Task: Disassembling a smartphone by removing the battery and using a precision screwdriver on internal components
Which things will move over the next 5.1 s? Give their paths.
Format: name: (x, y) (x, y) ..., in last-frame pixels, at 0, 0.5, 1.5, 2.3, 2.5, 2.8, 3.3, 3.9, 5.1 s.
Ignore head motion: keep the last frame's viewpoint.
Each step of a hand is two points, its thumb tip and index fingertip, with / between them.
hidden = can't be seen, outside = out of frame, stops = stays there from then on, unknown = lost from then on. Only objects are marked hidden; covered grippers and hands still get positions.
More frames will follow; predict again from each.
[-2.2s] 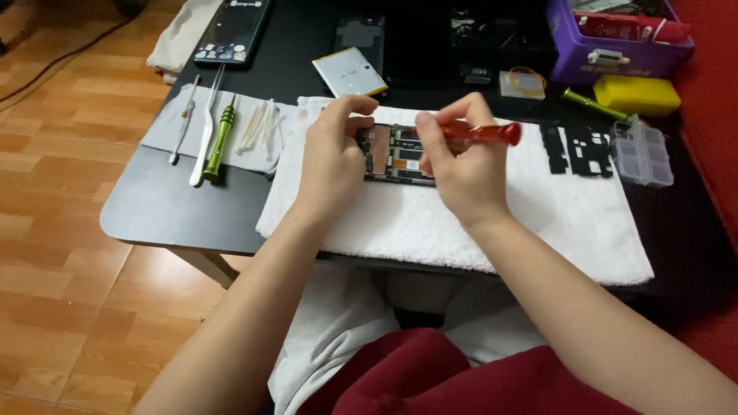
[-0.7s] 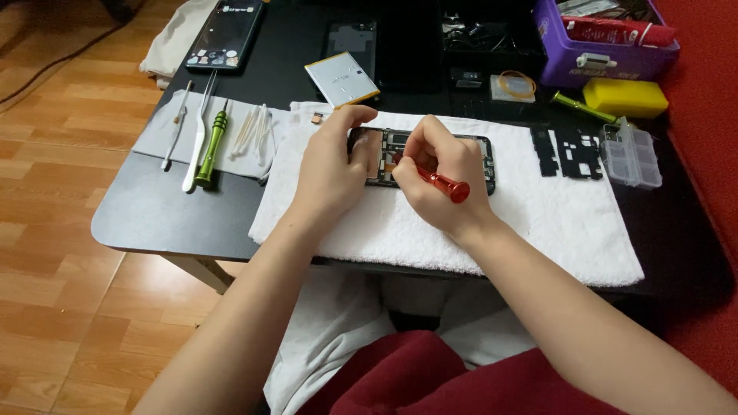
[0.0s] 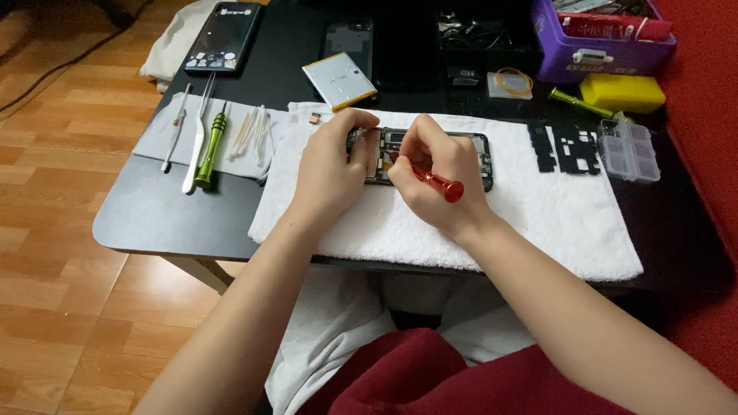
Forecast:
red precision screwdriver: (429, 179) (435, 175) (454, 161) (550, 112) (551, 113) (569, 110) (552, 112) (550, 113) (546, 115)
left hand: (360, 141)/(377, 119) (360, 140)/(381, 132) (368, 138)/(377, 123) (373, 139)/(380, 129) (374, 139)/(380, 129) (375, 139)/(381, 132) (377, 139)/(378, 127) (389, 150)/(384, 121) (385, 142)/(384, 110)
right hand: (400, 166)/(400, 159) (403, 158)/(403, 154) (424, 132)/(425, 125) (550, 89)/(526, 121) (521, 99)/(525, 113) (541, 94)/(522, 111) (530, 99)/(504, 128) (528, 99)/(507, 133) (508, 107)/(499, 122)

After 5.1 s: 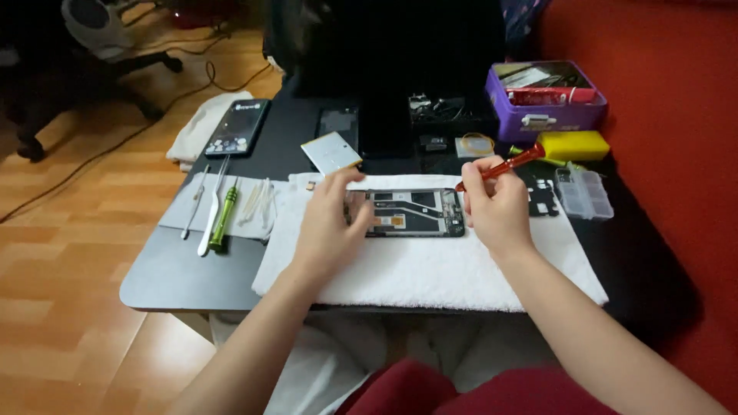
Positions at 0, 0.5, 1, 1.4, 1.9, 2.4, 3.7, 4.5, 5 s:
red precision screwdriver: (498, 169) (474, 215) (402, 270) (397, 285) (492, 173) (494, 206) (517, 153) (515, 161) (501, 163)
left hand: (365, 202)/(363, 176) (441, 238)/(464, 169) (411, 168)/(450, 133) (420, 289)/(467, 273) (376, 203)/(369, 174) (406, 236)/(377, 186) (405, 232)/(370, 181) (406, 230)/(370, 182) (404, 226)/(371, 180)
right hand: (467, 165)/(462, 178) (434, 230)/(429, 187) (380, 302)/(403, 297) (404, 312)/(393, 294) (450, 164)/(467, 168) (471, 184)/(485, 188) (522, 129)/(473, 139) (489, 146)/(476, 176) (475, 152)/(466, 185)

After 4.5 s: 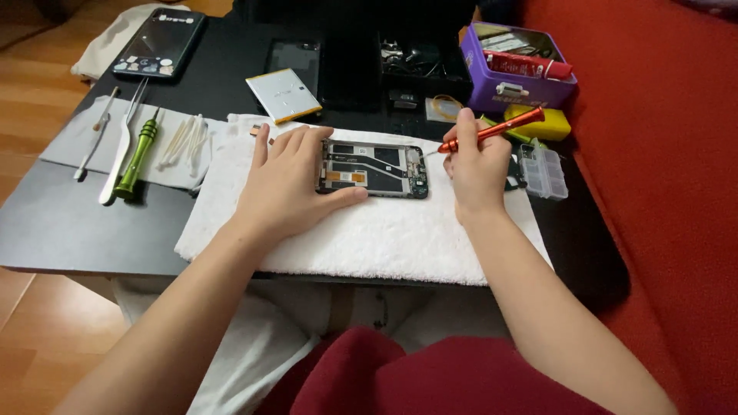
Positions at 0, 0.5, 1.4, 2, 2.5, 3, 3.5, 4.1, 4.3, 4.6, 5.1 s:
red precision screwdriver: (487, 133) (473, 133) stops
left hand: (367, 195)/(330, 136) (365, 189)/(332, 134) (349, 193)/(338, 143) (421, 193)/(408, 144) (423, 197)/(408, 149) (422, 200)/(412, 172) stops
right hand: (463, 112)/(445, 143) (448, 117)/(433, 152) (448, 121)/(442, 134) (447, 114)/(437, 142) (441, 113)/(434, 143) (442, 114)/(435, 142) (442, 118)/(432, 141) stops

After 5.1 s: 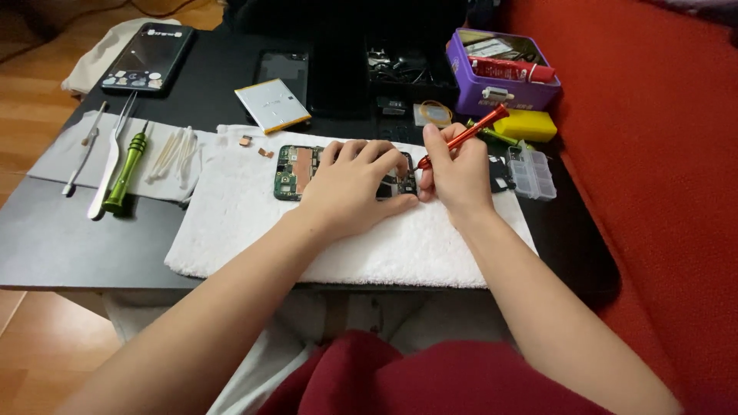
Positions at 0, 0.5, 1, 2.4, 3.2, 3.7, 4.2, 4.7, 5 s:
red precision screwdriver: (460, 138) (460, 141) (466, 143) (451, 143) (397, 209) (376, 217) (374, 215) (367, 216) (360, 213)
black flex ribbon cable: (387, 181) (387, 181) (387, 181) (377, 173) (369, 168) (371, 168) (352, 166) stops
left hand: (412, 201)/(403, 177) (412, 202)/(403, 178) (411, 203)/(401, 176) (391, 175)/(392, 170) (383, 149)/(385, 143) (382, 143)/(385, 137) (323, 152)/(338, 128) (328, 177)/(334, 159) (324, 170)/(332, 156)
right hand: (426, 125)/(425, 149) (426, 129)/(426, 151) (437, 128)/(432, 149) (421, 128)/(420, 152) (388, 204)/(385, 186) (364, 212)/(360, 189) (363, 210)/(347, 202) (357, 213)/(339, 198) (350, 211)/(332, 195)

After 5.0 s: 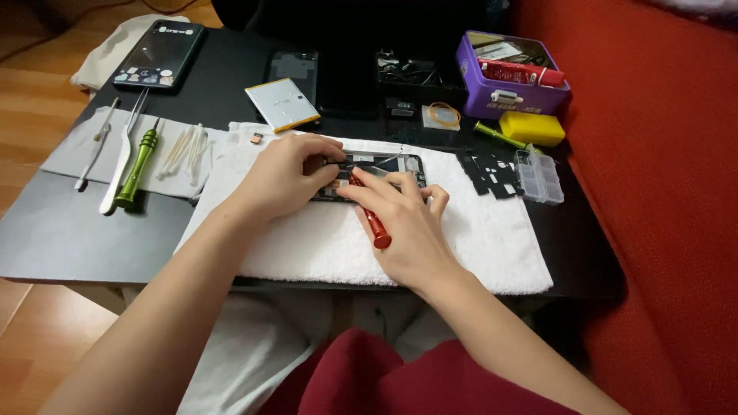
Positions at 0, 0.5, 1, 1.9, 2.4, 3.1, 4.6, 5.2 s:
red precision screwdriver: (369, 213) (357, 210) (359, 209) (363, 208) (365, 208) (394, 190) (464, 142) (477, 143)
black flex ribbon cable: (362, 165) (353, 156) (355, 149) (353, 155) (342, 165) (302, 101) (357, 136) (357, 136)
left hand: (334, 170)/(342, 157) (314, 159)/(337, 152) (318, 161)/(328, 161) (322, 167)/(327, 164) (325, 163)/(324, 159) (278, 114)/(261, 102) (344, 161)/(360, 146) (355, 170)/(363, 153)
right hand: (359, 211)/(342, 195) (348, 208)/(332, 195) (348, 204)/(331, 195) (348, 204)/(333, 196) (349, 203)/(334, 195) (374, 186)/(357, 174) (457, 129)/(442, 149) (470, 131)/(452, 151)

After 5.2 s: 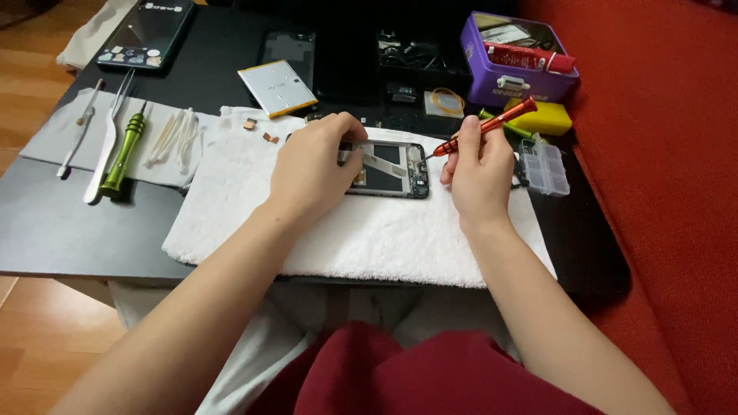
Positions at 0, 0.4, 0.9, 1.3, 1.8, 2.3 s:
red precision screwdriver: (481, 129) (475, 130) (464, 170) (454, 177) (467, 178) (491, 157)
left hand: (353, 156)/(361, 138) (350, 151)/(360, 139) (351, 154)/(360, 140) (347, 151)/(363, 138) (326, 147)/(355, 118) (291, 101)/(315, 90)
right hand: (474, 116)/(455, 138) (459, 118)/(447, 132) (442, 132)/(440, 157) (428, 138)/(425, 152) (436, 143)/(438, 140) (475, 124)/(458, 126)

